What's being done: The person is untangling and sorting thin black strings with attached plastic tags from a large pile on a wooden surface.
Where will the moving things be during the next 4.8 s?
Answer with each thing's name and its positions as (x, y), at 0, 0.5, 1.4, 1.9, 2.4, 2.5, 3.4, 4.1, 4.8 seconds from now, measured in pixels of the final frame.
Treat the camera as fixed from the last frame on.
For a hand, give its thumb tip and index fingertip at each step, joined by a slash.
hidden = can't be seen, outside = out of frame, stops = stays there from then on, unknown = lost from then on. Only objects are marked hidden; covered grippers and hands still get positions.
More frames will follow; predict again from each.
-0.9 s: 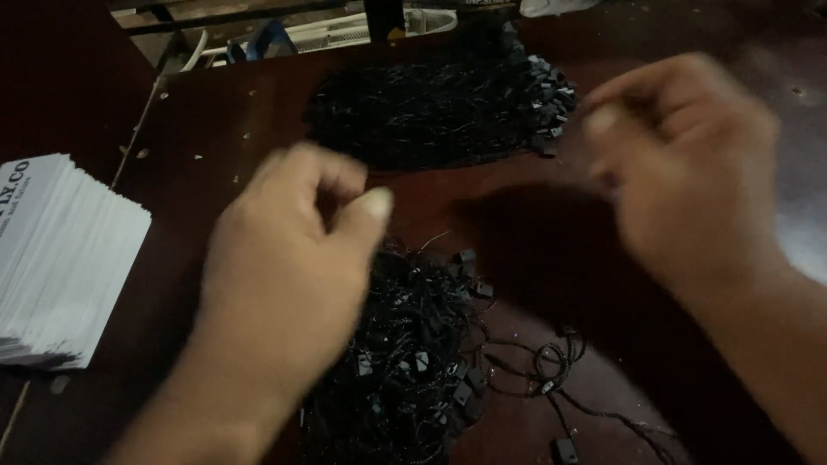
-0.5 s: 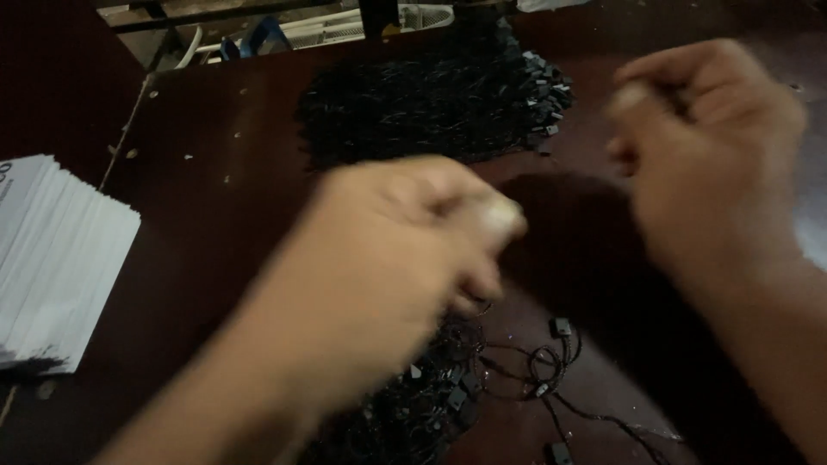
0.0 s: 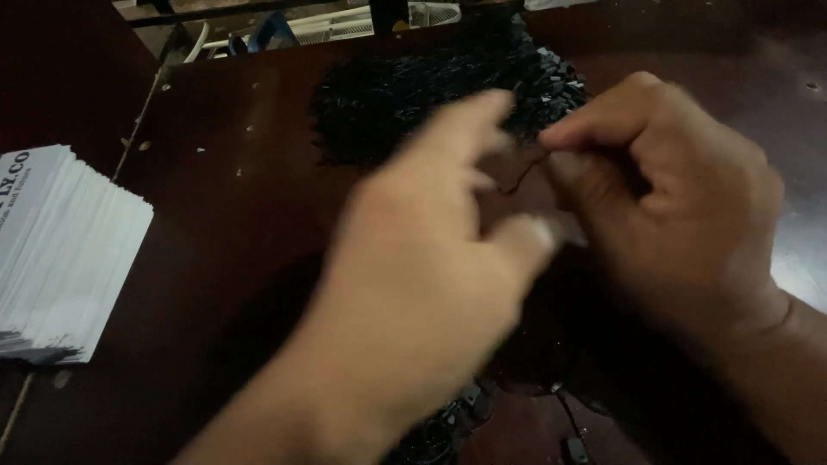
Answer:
thin black string with plastic tag: (523, 174) (495, 131) (440, 165) (444, 157) hidden hidden hidden hidden hidden
thin black string with plastic tag: hidden hidden hidden hidden hidden (463, 256) (467, 179) (476, 122) (436, 163)
left hand: (564, 225)/(511, 95) (368, 166)/(386, 191) (330, 169)/(326, 193) (325, 164)/(335, 177) (347, 153)/(357, 162) (357, 161)/(367, 171) (500, 217)/(500, 205) (344, 154)/(345, 177) (320, 173)/(308, 202)
right hand: (554, 143)/(560, 136) (624, 92)/(623, 95) (543, 148)/(550, 155) (553, 130)/(563, 138) (463, 235)/(465, 239) (465, 229)/(472, 235) (480, 169)/(479, 144) (625, 71)/(625, 87) (569, 151)/(553, 154)

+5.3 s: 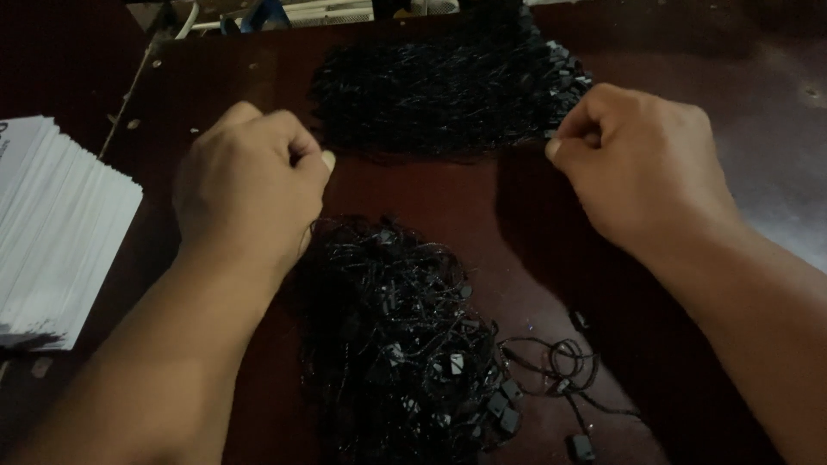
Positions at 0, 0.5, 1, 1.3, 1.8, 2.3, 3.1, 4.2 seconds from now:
thin black string with plastic tag: hidden hidden hidden (439, 249) (442, 254) (459, 227) (470, 206) (543, 142)
left hand: (320, 155)/(309, 176) (326, 149)/(312, 164) (385, 181)/(377, 201) (390, 173)/(388, 195) (372, 170)/(381, 198) (373, 170)/(381, 194) (377, 164)/(383, 188) (446, 206)/(479, 204)
right hand: (555, 142)/(564, 150) (554, 134)/(564, 151) (459, 245)/(440, 223) (462, 254)/(440, 233) (450, 259)/(446, 254) (492, 208)/(509, 219) (495, 176)/(504, 183) (651, 56)/(658, 71)

